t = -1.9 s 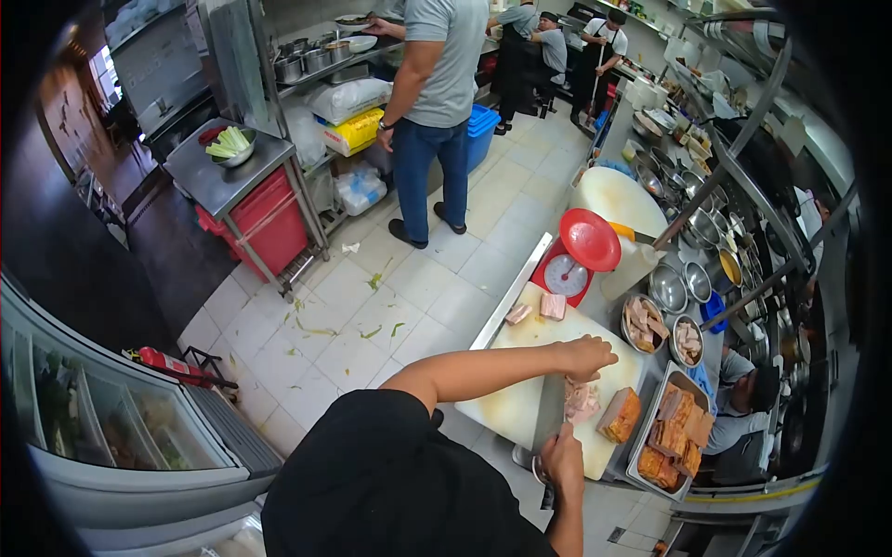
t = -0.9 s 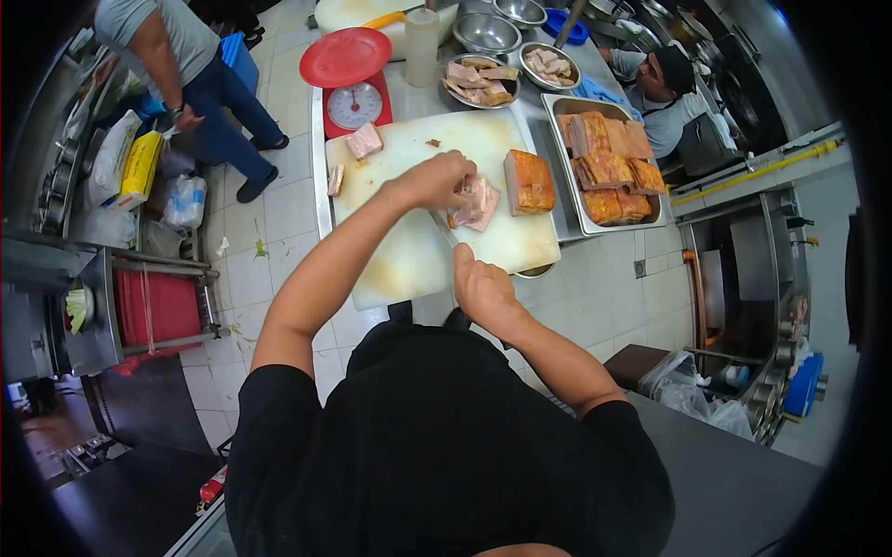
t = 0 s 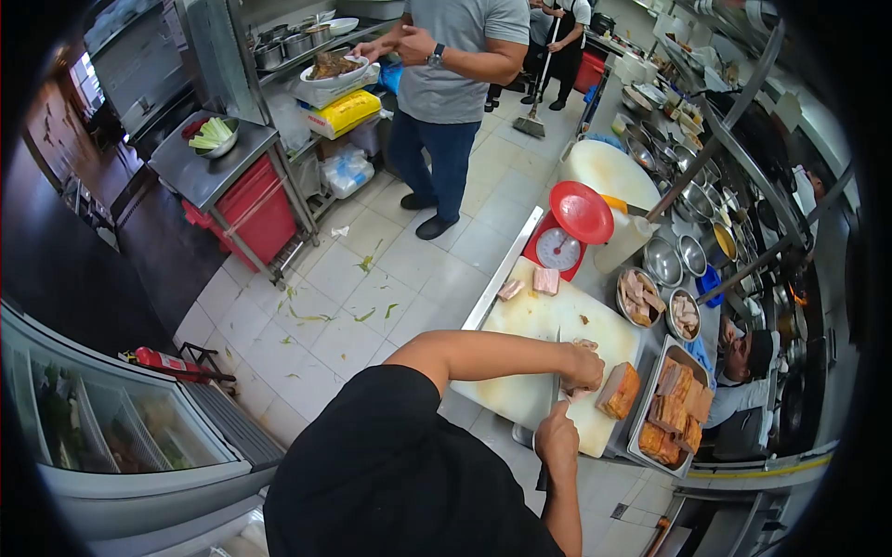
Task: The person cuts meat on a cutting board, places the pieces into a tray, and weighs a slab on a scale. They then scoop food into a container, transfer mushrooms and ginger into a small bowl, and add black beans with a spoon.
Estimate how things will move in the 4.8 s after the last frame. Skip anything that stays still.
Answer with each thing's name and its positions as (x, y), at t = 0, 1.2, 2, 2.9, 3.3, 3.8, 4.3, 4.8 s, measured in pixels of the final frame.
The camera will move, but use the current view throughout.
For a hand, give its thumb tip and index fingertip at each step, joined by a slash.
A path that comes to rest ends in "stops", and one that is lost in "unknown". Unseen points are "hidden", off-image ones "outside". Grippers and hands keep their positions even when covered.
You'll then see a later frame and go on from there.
flat rectangular pink pork slice: (588, 387) (588, 387) (588, 387) (588, 387) (588, 387) (584, 391) (604, 366) (532, 348)
bunch of pork trimmings: (578, 379) (584, 362) (584, 362) (585, 350) hidden hidden hidden (578, 356)
left hand: (573, 388)/(579, 386) (562, 297)/(567, 298) (589, 329)/(591, 323) (589, 388)/(596, 384) (581, 373)/(601, 367) (585, 387)/(596, 378) (606, 352)/(603, 346) (505, 347)/(519, 343)
right hand: (552, 426)/(559, 418) (564, 417)/(568, 415) (574, 425)/(577, 419) (558, 442)/(560, 437) (557, 441)/(559, 435) (558, 438)/(560, 434) (562, 432)/(563, 433) (561, 431)/(566, 433)

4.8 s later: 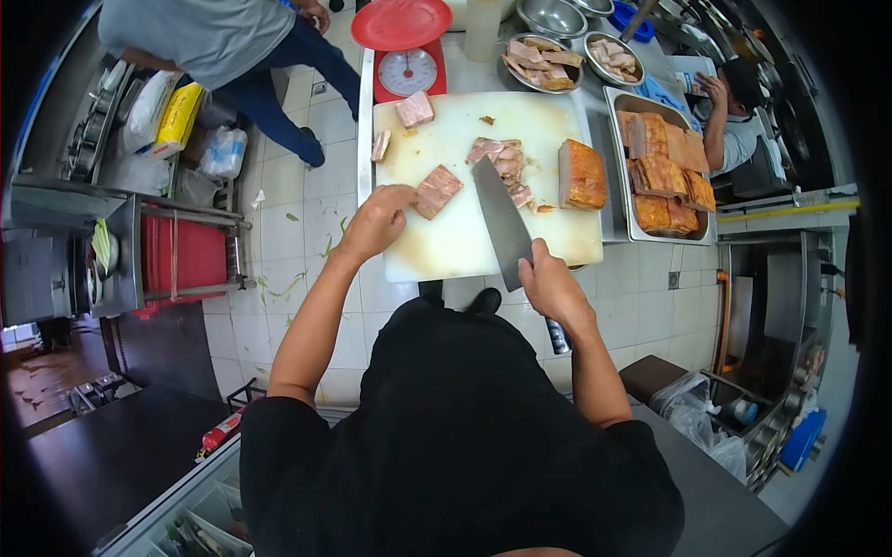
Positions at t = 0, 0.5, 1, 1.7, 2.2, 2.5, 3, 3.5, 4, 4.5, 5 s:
steel cleaver: (509, 237) (505, 234) (506, 223) (540, 270) (548, 262) (540, 257) (534, 254) (530, 258) (490, 258) (483, 250) (558, 252)
flat rectangular pink pork slice: (436, 191) (435, 172) (427, 153) (422, 154) stops
small streaky pork chunk: hidden hidden hidden hidden (480, 212) (473, 214) (475, 226) (473, 231) (466, 233) (467, 233) (456, 240)
left hand: (404, 211)/(415, 197) (430, 188)/(422, 185) (415, 157)/(403, 145) (484, 147)/(484, 132) (458, 227)/(471, 207) (437, 210)/(441, 196) (458, 240)/(463, 209) (468, 249)/(477, 207) (454, 217)/(457, 211) (453, 217)/(457, 211) (443, 243)/(444, 230)
right hand: (526, 263)/(537, 260) (522, 264)/(534, 264) (518, 256)/(527, 256) (559, 312)/(565, 310) (565, 298)/(571, 298) (559, 290)/(565, 290) (552, 289)/(561, 280) (545, 291)/(557, 288) (515, 299)/(525, 295) (503, 296)/(511, 287) (566, 293)/(577, 295)

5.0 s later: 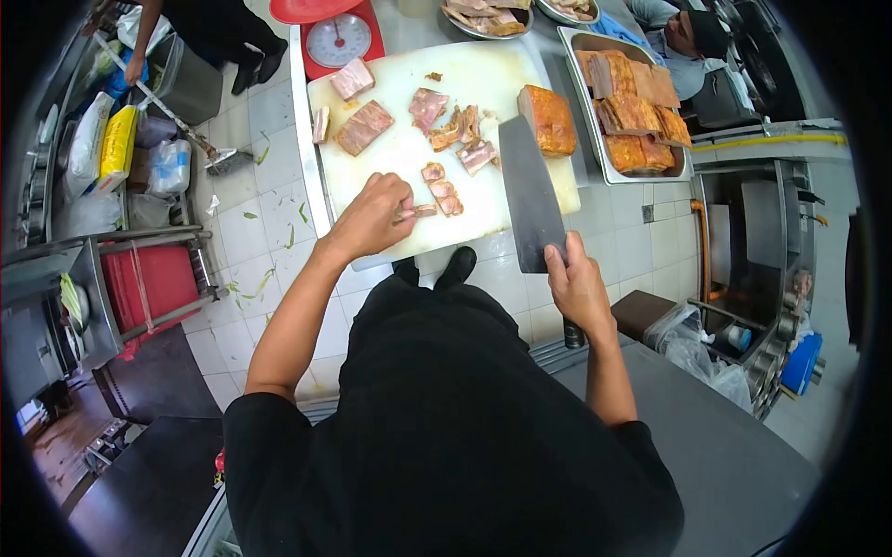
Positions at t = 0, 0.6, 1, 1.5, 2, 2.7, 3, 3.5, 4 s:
steel cleaver: (534, 209) (554, 247) (542, 231) (535, 235) (551, 233) (551, 249) (530, 229) (502, 213) (544, 264)
small streaky pork chunk: (420, 212) (445, 195) (375, 160) stops
bunch of pork trimmings: (452, 128) (452, 128) (452, 128) (452, 128) (461, 131) (453, 130) (446, 129) (446, 129) (471, 142)
left hand: (405, 218)/(404, 204) (457, 208)/(449, 179) (387, 162)/(373, 134) (414, 115)/(404, 110) (442, 123)/(442, 116) (454, 133)/(447, 119) (436, 119)/(418, 90) (409, 84)/(409, 68) (485, 123)/(481, 101)
right hand: (550, 252)/(562, 252) (571, 284)/(575, 285) (563, 269)/(568, 267) (558, 271)/(566, 268) (572, 269)/(580, 273) (566, 284)/(577, 293) (553, 265)/(564, 261) (527, 241)/(534, 237) (556, 290)/(549, 286)

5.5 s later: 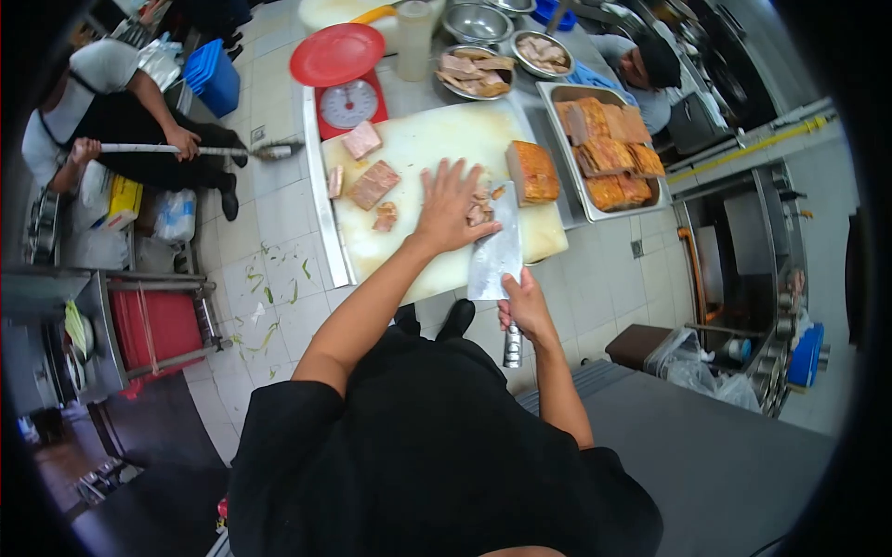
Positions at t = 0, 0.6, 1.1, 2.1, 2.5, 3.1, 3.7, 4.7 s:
steel cleaver: (498, 259) (497, 265) (478, 266) (596, 78) (642, 109) (663, 125) (650, 151) (672, 237)
bunch of pork trimmings: (479, 206) (471, 216) (483, 203) (574, 39) (541, 62) (553, 60) (546, 57) (546, 57)
left hand: (498, 231)/(477, 168) (483, 261)/(468, 195) (496, 217)/(487, 190) (579, 40)/(570, 34) (567, 55)/(559, 39) (577, 61)/(567, 53) (475, 161)/(459, 146) (455, 266)/(451, 265)
right hand: (505, 276)/(503, 277) (503, 284)/(502, 287) (481, 276)/(484, 279) (609, 79)/(604, 80) (658, 119)/(650, 119) (681, 142)/(671, 140) (669, 171)/(664, 171) (684, 264)/(673, 251)

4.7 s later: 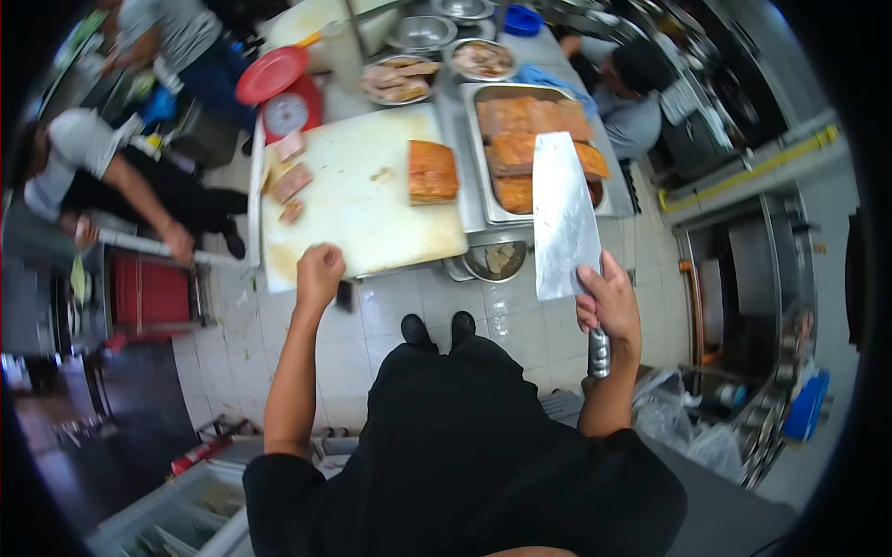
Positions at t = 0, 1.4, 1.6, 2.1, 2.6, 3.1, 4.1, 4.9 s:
steel cleaver: (566, 233) (647, 245) (601, 224) (520, 219) (445, 186) (447, 190) (459, 186) (416, 174)
browned pork belly block: (432, 171) (432, 171) (438, 174) (386, 173) (364, 191) (369, 186) (349, 174) (380, 184)
left hand: (337, 256)/(336, 256) (441, 215)/(441, 155) (422, 207)/(443, 142) (360, 141)/(401, 169) (347, 181)/(336, 163) (374, 214)/(371, 165) (341, 177)/(340, 157) (376, 175)/(377, 159)
right hand: (579, 267)/(573, 252) (655, 275)/(652, 272) (615, 259)/(608, 251) (532, 249)/(525, 239) (471, 203)/(474, 208) (472, 202)/(484, 209) (486, 199)/(488, 206) (446, 175)/(451, 171)

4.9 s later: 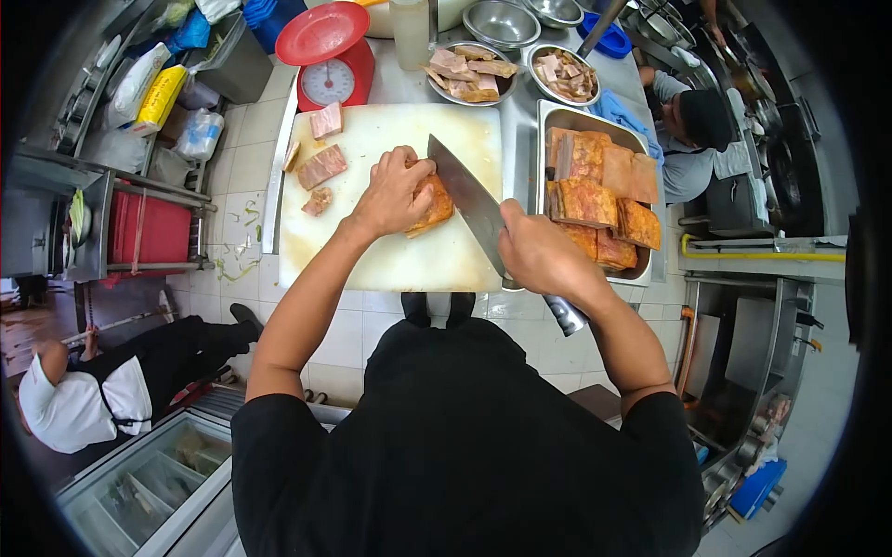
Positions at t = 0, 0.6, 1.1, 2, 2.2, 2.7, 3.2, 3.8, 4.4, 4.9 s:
steel cleaver: (478, 219) (457, 193) (454, 213) (484, 211) (491, 233) (480, 238) (477, 234) (473, 232) stops
browned pork belly block: (426, 201) (425, 201) (424, 204) (413, 219) (387, 199) (341, 193) (342, 119) (329, 22) stops
left hand: (426, 192)/(430, 170) (423, 192)/(426, 169) (421, 190)/(422, 171) (392, 239)/(421, 199) (387, 230)/(389, 178) (308, 191)/(351, 159) (352, 111)/(343, 107) (335, 25)/(314, 23) (351, 21)/(312, 15) (342, 33)/(324, 22)
right hand: (512, 234)/(517, 225) (480, 204)/(495, 202) (487, 233)/(491, 224) (505, 239)/(518, 236) (513, 259)/(522, 259) (503, 263)/(509, 258) (499, 267)/(507, 264) (494, 267)/(508, 264) (487, 269)/(502, 265) (484, 272)/(500, 268)

